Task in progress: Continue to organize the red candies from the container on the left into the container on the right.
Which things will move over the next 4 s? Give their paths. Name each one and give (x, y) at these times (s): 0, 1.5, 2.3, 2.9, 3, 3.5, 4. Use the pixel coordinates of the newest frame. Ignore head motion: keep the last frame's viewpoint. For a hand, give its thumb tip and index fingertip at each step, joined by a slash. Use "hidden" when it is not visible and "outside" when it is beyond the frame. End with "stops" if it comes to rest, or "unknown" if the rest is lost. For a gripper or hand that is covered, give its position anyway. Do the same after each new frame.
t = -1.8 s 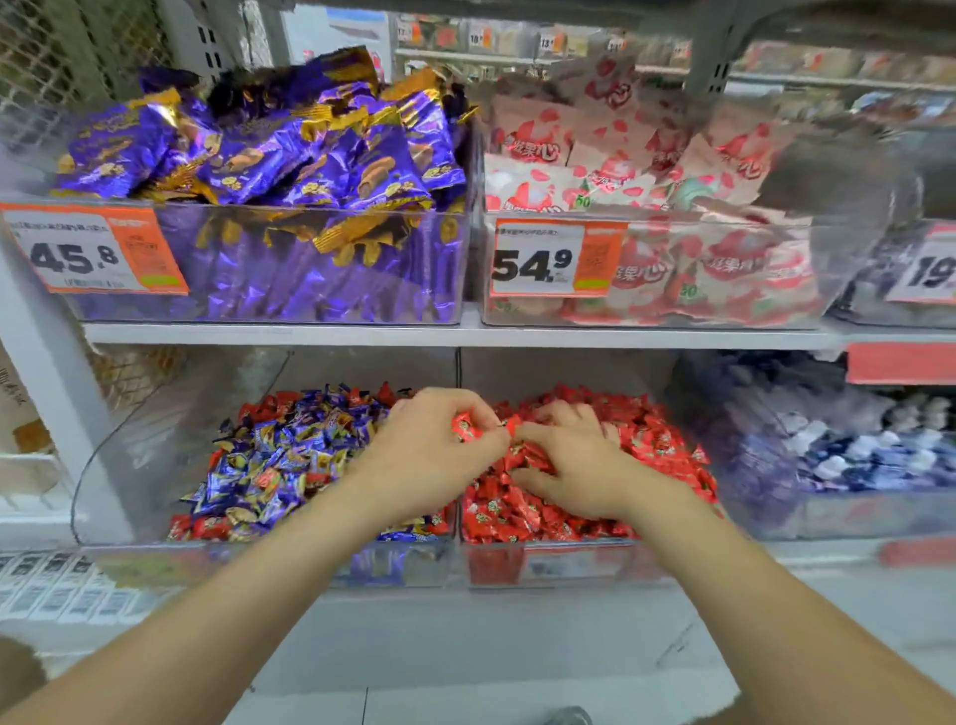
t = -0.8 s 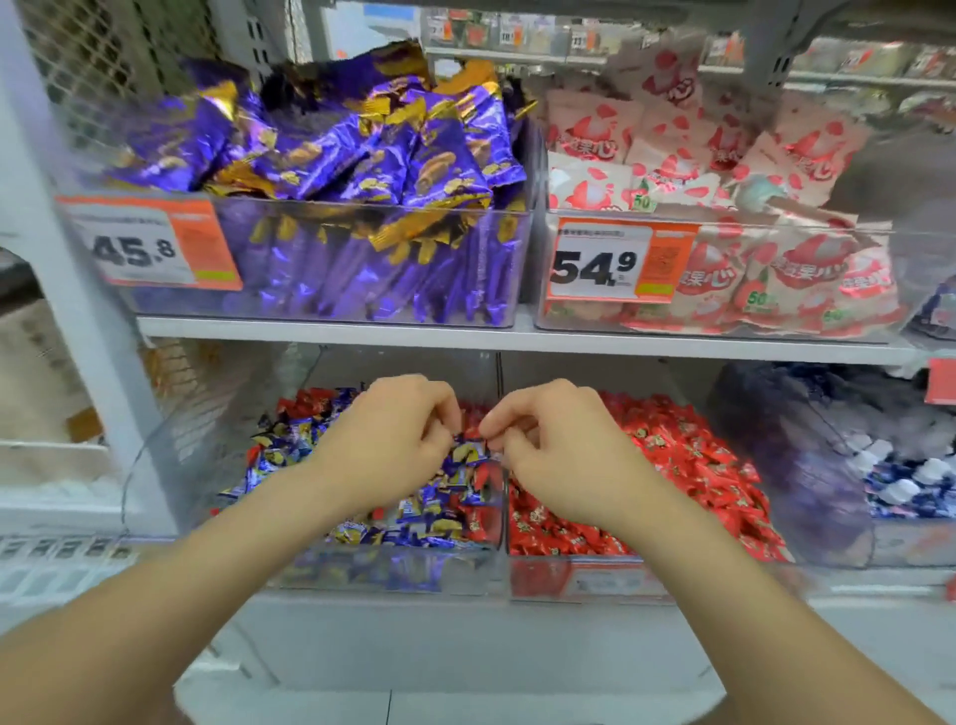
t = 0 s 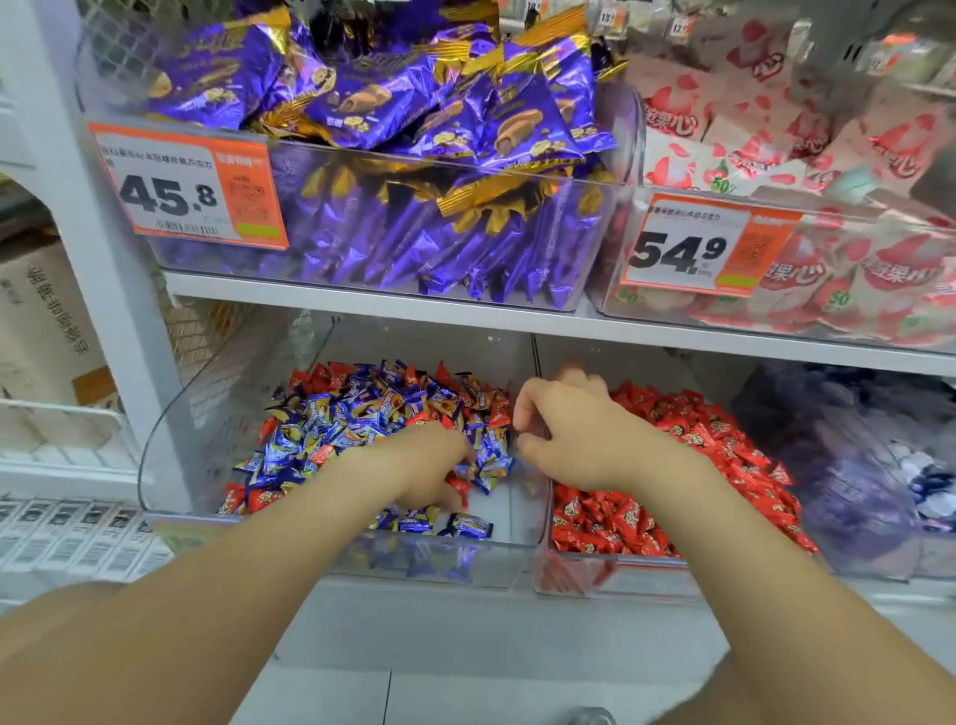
handful of red candies: hidden (420, 503) (438, 441) (432, 420) hidden hidden hidden
left hand: (460, 508)/(463, 471) (388, 508)/(412, 478) (401, 479)/(397, 470) (363, 410)/(364, 425) (360, 400)/(367, 412) (368, 399)/(422, 364) (384, 443)/(374, 427)
right hand: (529, 443)/(521, 432) (438, 500)/(445, 503) (451, 461)/(471, 460) (436, 429)/(464, 445) (430, 417)/(469, 435) (461, 461)/(447, 454) (461, 502)/(472, 469)

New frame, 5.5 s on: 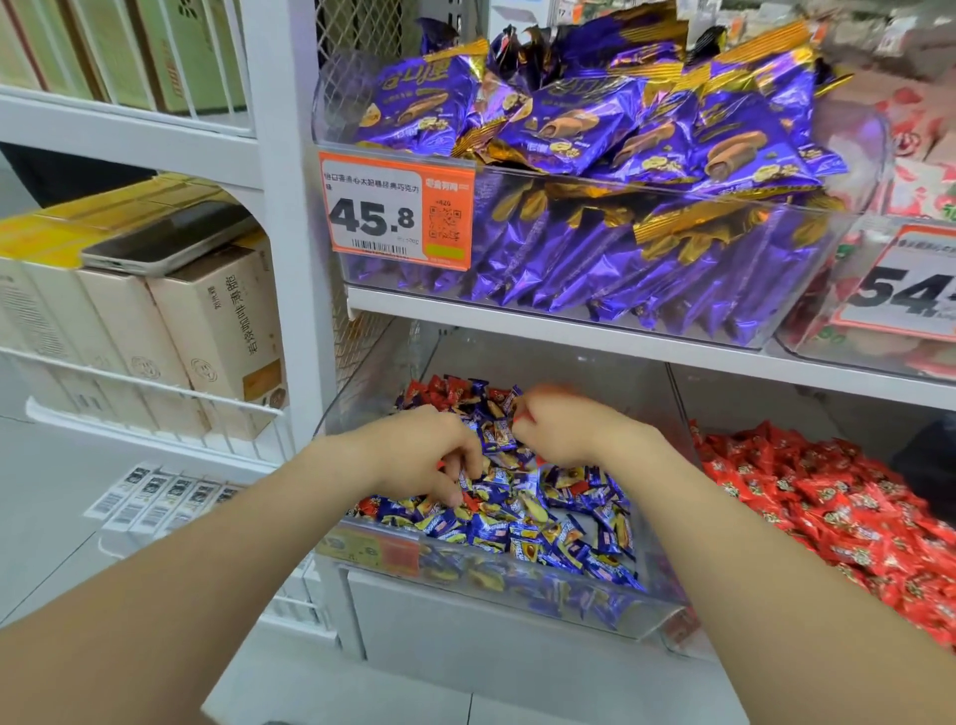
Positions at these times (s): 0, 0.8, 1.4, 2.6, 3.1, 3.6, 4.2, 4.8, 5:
handful of red candies: (521, 414) (502, 440) (492, 451) (830, 487) hidden hidden hidden hidden hidden
left hand: (462, 502)/(477, 480) (444, 448)/(433, 447) (441, 452)/(425, 460) (844, 457)/(824, 466) (692, 453)/(698, 442) (383, 488)/(381, 490) (414, 465)/(452, 440) (428, 518)/(433, 468) (421, 502)/(416, 492)
right hand: (523, 418)/(544, 435) (482, 458)/(468, 459) (465, 489)/(484, 483) (809, 510)/(813, 441) (741, 461)/(704, 444) (438, 532)/(442, 454) (558, 455)/(528, 436) (510, 478)/(493, 477) (491, 547)/(477, 489)

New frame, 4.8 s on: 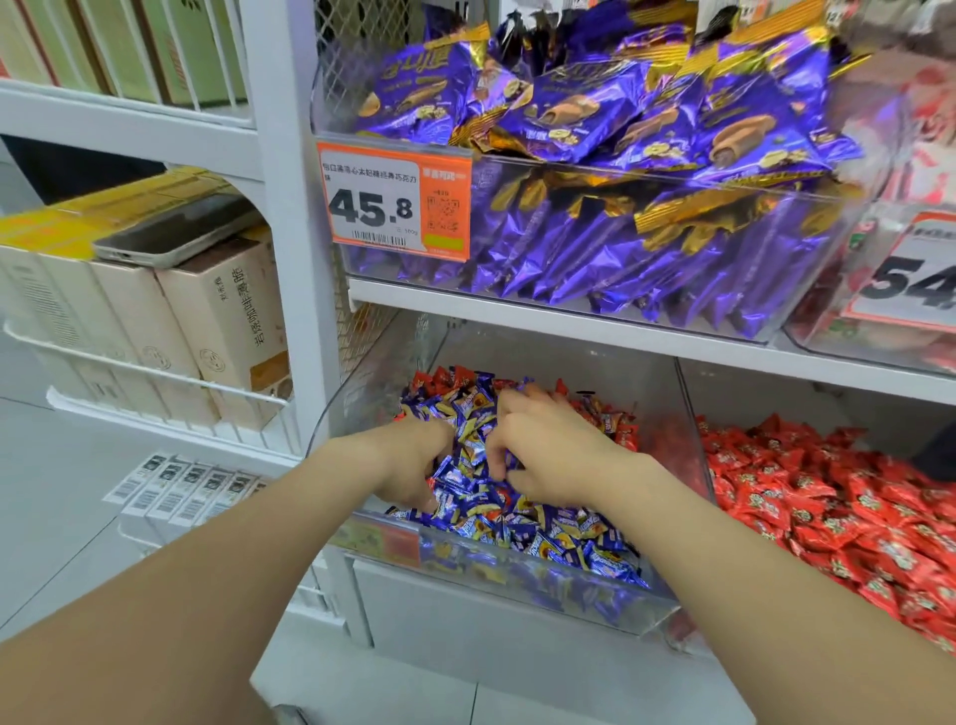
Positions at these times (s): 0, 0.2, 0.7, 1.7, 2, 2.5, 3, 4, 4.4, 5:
red wrapped candy: hidden hidden (449, 435) (505, 483) (521, 497) hidden hidden hidden hidden hidden
handful of red candies: hidden hidden (522, 433) (594, 442) (595, 436) (612, 444) (821, 497) hidden hidden hidden
left hand: (431, 509)/(437, 460) (424, 493)/(420, 483) (438, 430)/(458, 436) (527, 517)/(535, 485) (519, 499)/(525, 488) (620, 412)/(601, 459) (779, 489)/(855, 459) (464, 423)/(434, 404) (481, 365)/(450, 371) (517, 386)/(533, 393)
right hand: (512, 471)/(496, 470) (493, 539)/(480, 481) (518, 439)/(515, 446) (597, 453)/(568, 449) (597, 439)/(571, 439) (595, 456)/(583, 430) (813, 518)/(808, 455) (575, 450)/(581, 448) (556, 390)/(583, 396) (529, 404)/(519, 397)

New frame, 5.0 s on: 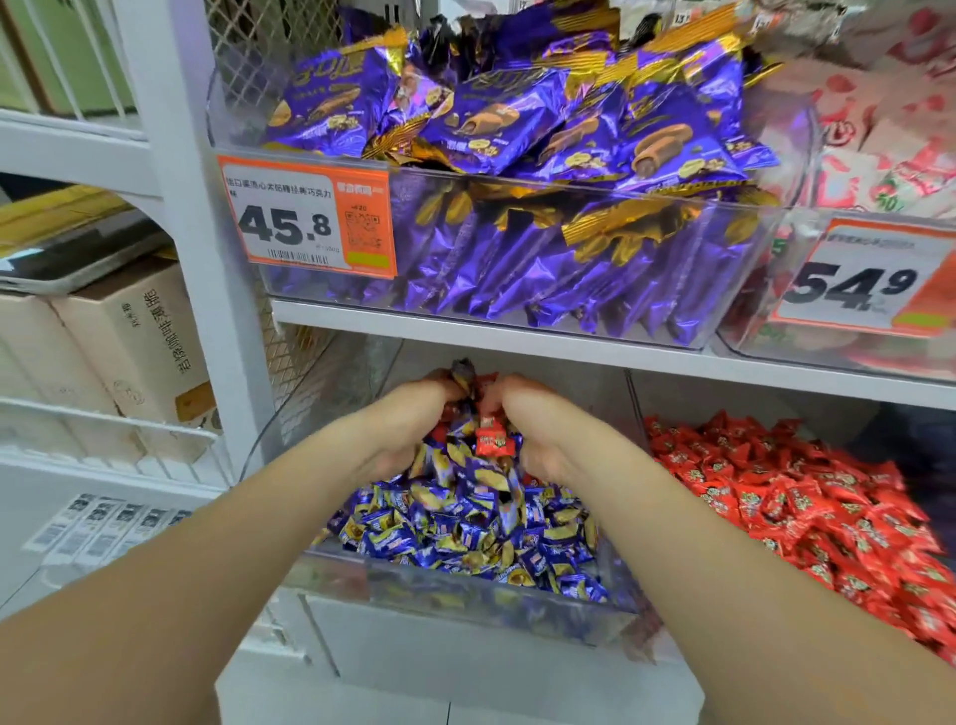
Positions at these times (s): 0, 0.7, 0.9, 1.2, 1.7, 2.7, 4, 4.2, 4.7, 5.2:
handful of red candies: hidden hidden (451, 457) (429, 458) hidden hidden hidden (419, 468) (447, 449) (483, 425)
handful of red candies: hidden hidden hidden (508, 494) (495, 461) hidden (533, 484) (531, 496) (496, 479) (553, 449)
left hand: (467, 399)/(485, 405) (454, 455)/(473, 446) (455, 456)/(471, 443) (441, 474)/(467, 457) (422, 406)/(418, 420) (410, 442)/(366, 472) (431, 479)/(420, 477) (413, 483)/(409, 472) (425, 423)/(388, 460) (503, 412)/(480, 437)
right hand: (481, 417)/(470, 411) (495, 474)/(488, 462) (515, 477)/(490, 466) (507, 523)/(494, 486) (488, 445)/(506, 473) (513, 445)/(481, 480) (497, 507)/(535, 519) (508, 529)/(492, 522) (476, 510)/(508, 500) (529, 446)/(518, 452)

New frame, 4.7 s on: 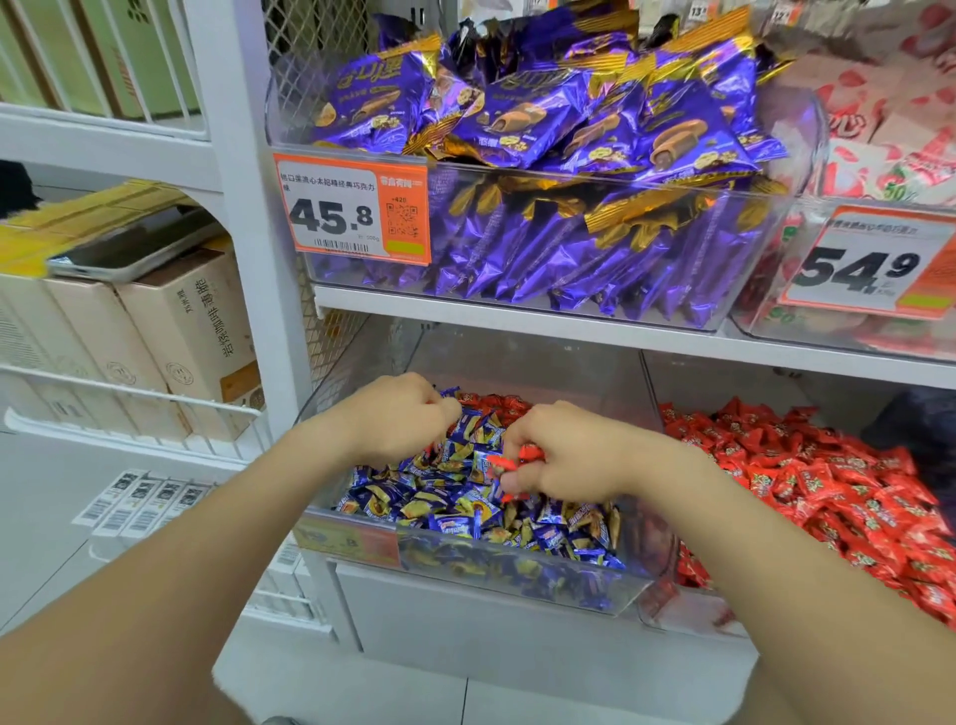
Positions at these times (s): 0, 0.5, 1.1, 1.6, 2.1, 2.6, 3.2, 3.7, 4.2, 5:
handful of red candies: (471, 429) (506, 404) (800, 435) hidden hidden hidden hidden hidden hidden hidden
handful of red candies: (517, 457) (572, 428) (816, 456) hidden hidden hidden hidden hidden hidden hidden
handful of red candies: hidden hidden hidden hidden (495, 406) (474, 416) (496, 407) (522, 437) hidden hidden
left hand: (451, 404)/(416, 438) (525, 392)/(504, 416) (820, 435)/(804, 434) (654, 405)/(689, 418) (439, 408)/(450, 404) (450, 420)/(457, 419) (474, 443)/(478, 404) (429, 432)/(474, 413) (462, 458)/(440, 449) (427, 375)/(445, 382)
right hand: (499, 486)/(528, 477) (550, 424)/(539, 430) (816, 444)/(777, 432) (754, 439)/(727, 449) (531, 414)/(527, 406) (492, 445)/(469, 397) (478, 436)/(480, 403) (518, 443)/(482, 443) (497, 405)/(503, 419) (512, 386)/(537, 428)

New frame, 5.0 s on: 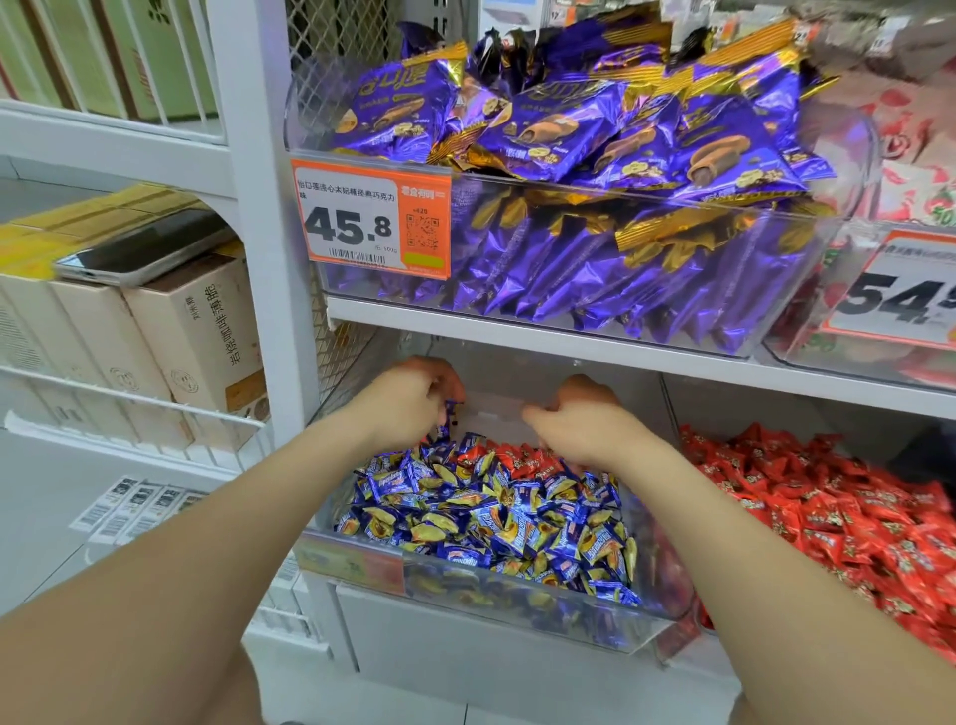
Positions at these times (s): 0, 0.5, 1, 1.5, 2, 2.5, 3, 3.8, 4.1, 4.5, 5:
handful of red candies: hidden (504, 453) (550, 431) (771, 469) (859, 504) hidden hidden hidden hidden hidden hidden
left hand: (438, 389)/(457, 398) (448, 460)/(448, 449) (472, 426)/(474, 408) (634, 466)/(624, 496) (872, 463)/(854, 463) (676, 491)/(695, 497) (509, 430)/(515, 423) (454, 473)/(480, 444) (448, 467)/(464, 440) (460, 464)/(467, 434) (439, 462)/(458, 444)
right hand: (526, 404)/(551, 448) (509, 458)/(501, 456) (532, 396)/(540, 420) (722, 450)/(748, 474) (817, 520)/(829, 473) (772, 494)/(732, 485) (604, 461)/(582, 455) (540, 427)/(542, 446) (558, 458)/(535, 458) (527, 440)/(539, 454) (518, 464)/(541, 465)

